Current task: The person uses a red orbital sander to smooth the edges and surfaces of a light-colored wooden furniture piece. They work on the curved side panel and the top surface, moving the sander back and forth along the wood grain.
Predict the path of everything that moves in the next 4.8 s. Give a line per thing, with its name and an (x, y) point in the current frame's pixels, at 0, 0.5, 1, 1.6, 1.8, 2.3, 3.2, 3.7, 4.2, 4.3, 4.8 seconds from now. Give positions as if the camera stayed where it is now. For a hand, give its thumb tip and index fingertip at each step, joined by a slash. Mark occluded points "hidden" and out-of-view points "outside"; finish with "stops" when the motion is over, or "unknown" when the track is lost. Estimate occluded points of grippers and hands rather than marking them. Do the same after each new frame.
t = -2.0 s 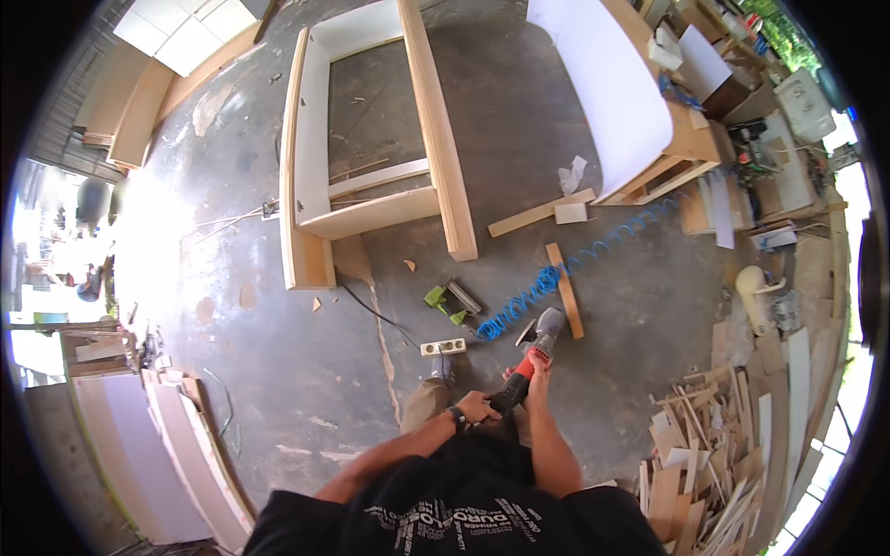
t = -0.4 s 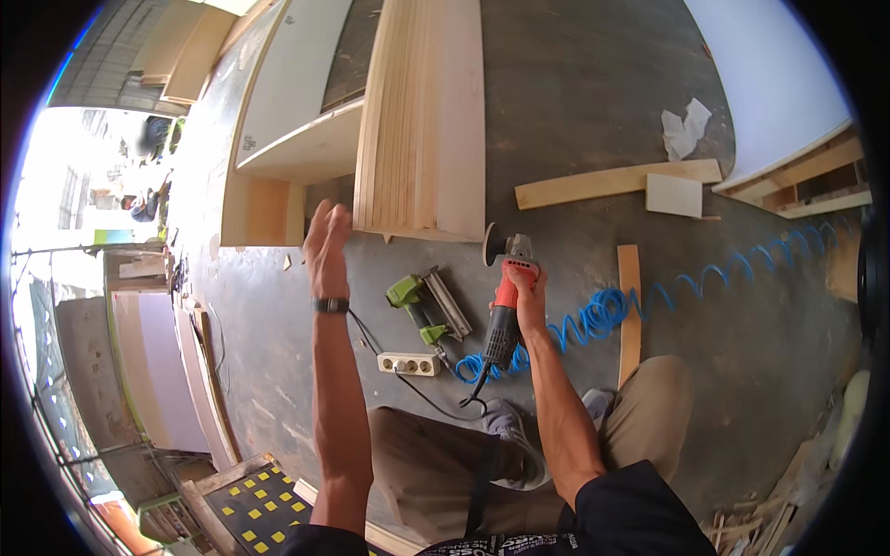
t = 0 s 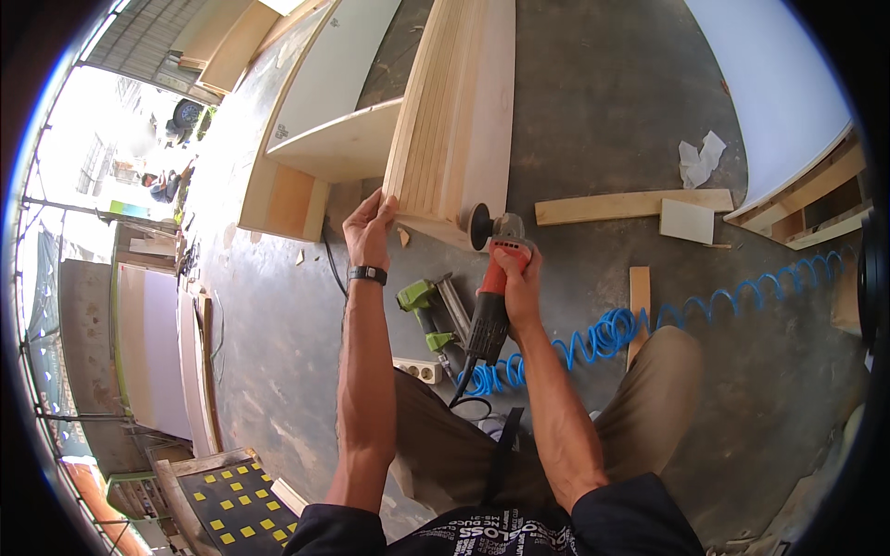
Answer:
red and black electric sander: (496, 279) (487, 269) (490, 266) (491, 266) (484, 263) (495, 259) (483, 261) (472, 257) (477, 257) (493, 260) (492, 264)
right hand: (498, 252)/(519, 240) (487, 238)/(514, 223) (487, 236)/(510, 222) (485, 231)/(513, 216) (478, 234)/(511, 215) (484, 230)/(519, 210) (470, 233)/(511, 205) (459, 231)/(509, 201) (464, 229)/(512, 199) (476, 231)/(522, 205) (475, 236)/(521, 208)

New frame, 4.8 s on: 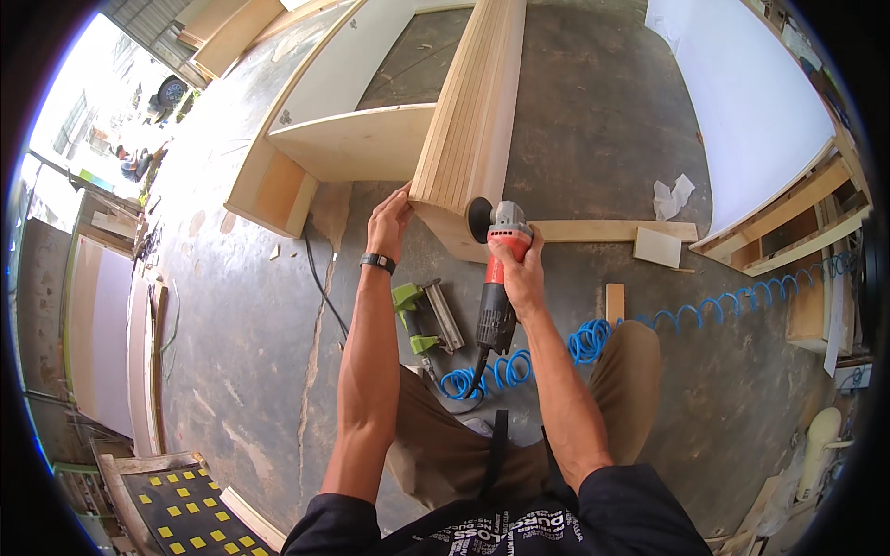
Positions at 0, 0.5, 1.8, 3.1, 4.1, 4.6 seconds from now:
red and black electric sander: (499, 268) (498, 257) (513, 283) (493, 246) (484, 243) (468, 229)
left hand: (400, 191)/(414, 181) (398, 190)/(416, 183) (409, 186)/(417, 179) (380, 189)/(409, 193) (350, 200)/(375, 197) (343, 207)/(365, 203)
right hand: (491, 239)/(526, 223) (488, 232)/(526, 212) (510, 257)/(528, 244) (476, 223)/(523, 193) (463, 215)/(514, 189) (441, 213)/(493, 169)

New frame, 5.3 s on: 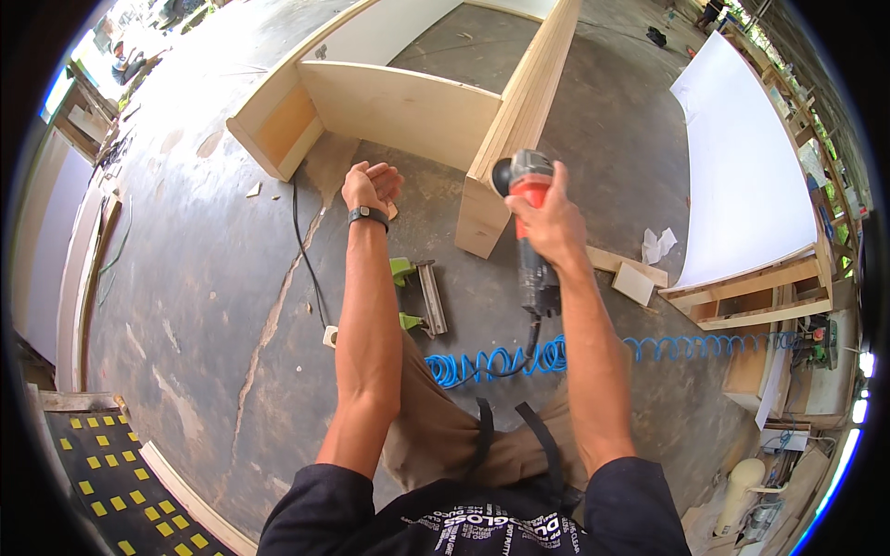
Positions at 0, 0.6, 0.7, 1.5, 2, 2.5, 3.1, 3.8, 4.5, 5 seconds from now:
red and black electric sander: (530, 220) (523, 216) (503, 204) (530, 210) (530, 214) (539, 218) (541, 234) (544, 266) (541, 213) (537, 224)
left hand: (363, 164)/(385, 165) (345, 169)/(363, 166) (346, 170)/(363, 168) (341, 167)/(357, 165) (347, 165)/(363, 164) (344, 166)/(361, 163) (349, 163)/(366, 162) (405, 150)/(410, 151) (439, 161)/(447, 167) (398, 160)/(407, 158)
right hand: (508, 200)/(556, 165) (499, 198)/(549, 158) (478, 196)/(528, 149) (505, 189)/(550, 152) (504, 193)/(553, 154) (518, 196)/(564, 164) (522, 206)/(568, 182) (539, 240)/(574, 229) (518, 192)/(571, 158) (511, 199)/(564, 166)

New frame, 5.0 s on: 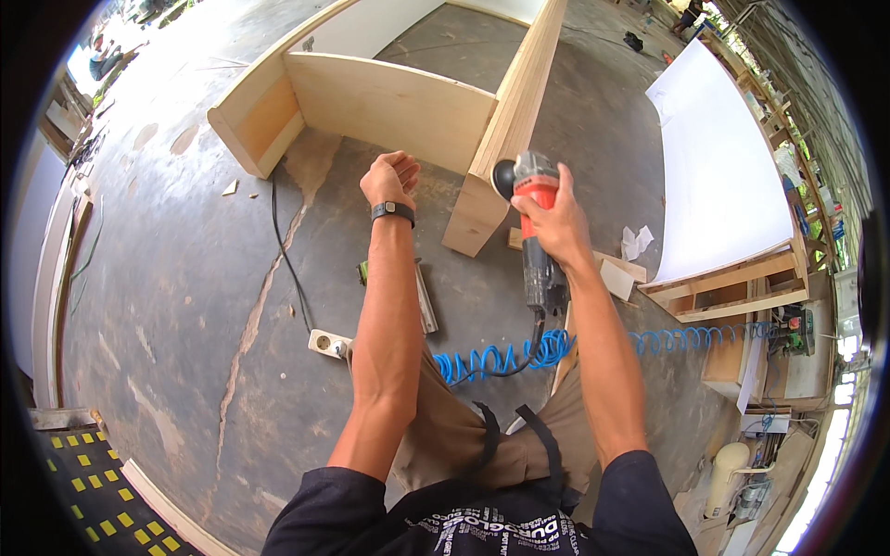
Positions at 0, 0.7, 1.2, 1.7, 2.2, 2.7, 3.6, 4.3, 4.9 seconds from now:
red and black electric sander: (535, 221) (537, 249) (533, 248) (552, 285) (519, 261) (509, 273) (526, 245) (527, 213) (530, 213)
left hand: (392, 155)/(401, 153) (386, 152)/(394, 150) (384, 153)/(392, 150) (483, 170)/(467, 165) (457, 163)/(448, 177) (452, 162)/(440, 178) (455, 160)/(451, 166) (366, 146)/(371, 143) (379, 145)/(386, 144)
right hand: (513, 197)/(560, 166) (527, 221)/(565, 207) (525, 224)/(558, 209) (557, 263)/(563, 258) (528, 238)/(534, 231) (518, 251)/(514, 247) (530, 223)/(543, 206) (510, 200)/(547, 154) (512, 200)/(553, 162)

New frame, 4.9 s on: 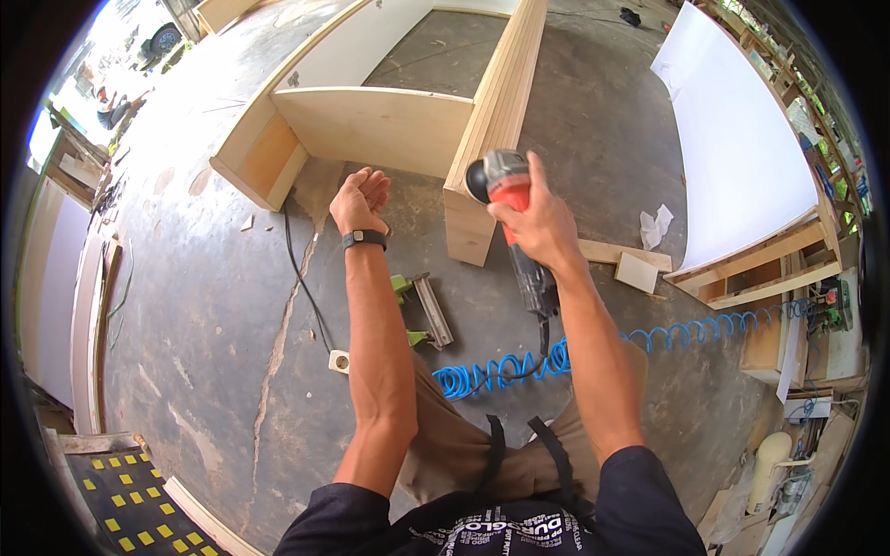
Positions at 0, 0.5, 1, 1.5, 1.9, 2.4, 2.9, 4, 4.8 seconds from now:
red and black electric sander: (516, 220) (526, 262) (519, 247) (554, 310) (576, 325) (583, 325) (602, 318) (334, 400) (113, 214)
white power strip: (339, 361) (339, 361) (339, 361) (339, 361) hidden hidden hidden (319, 402) (105, 279)
left hand: (360, 173)/(368, 171) (418, 166)/(424, 165) (380, 167)/(390, 165) (461, 182)/(438, 175) (455, 166)/(426, 181) (475, 203)/(418, 172) (449, 177)/(434, 194) outside (85, 297)/(104, 256)
right hand: (492, 209)/(535, 160) (525, 235)/(537, 226) (514, 225)/(545, 204) (557, 286)/(561, 277) (582, 307)/(584, 293) (592, 306)/(597, 293) (615, 299)/(609, 295) (323, 275)/(363, 296) (111, 202)/(131, 206)

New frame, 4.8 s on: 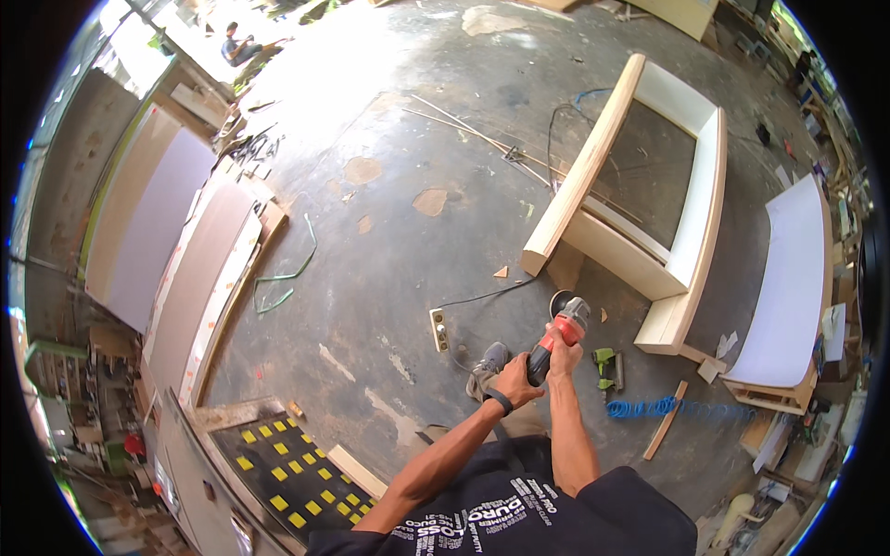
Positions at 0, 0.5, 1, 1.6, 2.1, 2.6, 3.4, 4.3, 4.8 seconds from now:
red and black electric sander: (556, 336) (533, 313) (521, 295) (517, 289) stops
white power strip: (439, 329) (474, 319) (482, 300) hidden hidden hidden hidden hidden hidden
left hand: (546, 392)/(529, 353) (529, 348)/(516, 328) (515, 322)/(507, 308) (507, 321)/(503, 302) stops
right hand: (551, 325)/(557, 326) (517, 305)/(539, 313) (513, 279)/(531, 292) stops

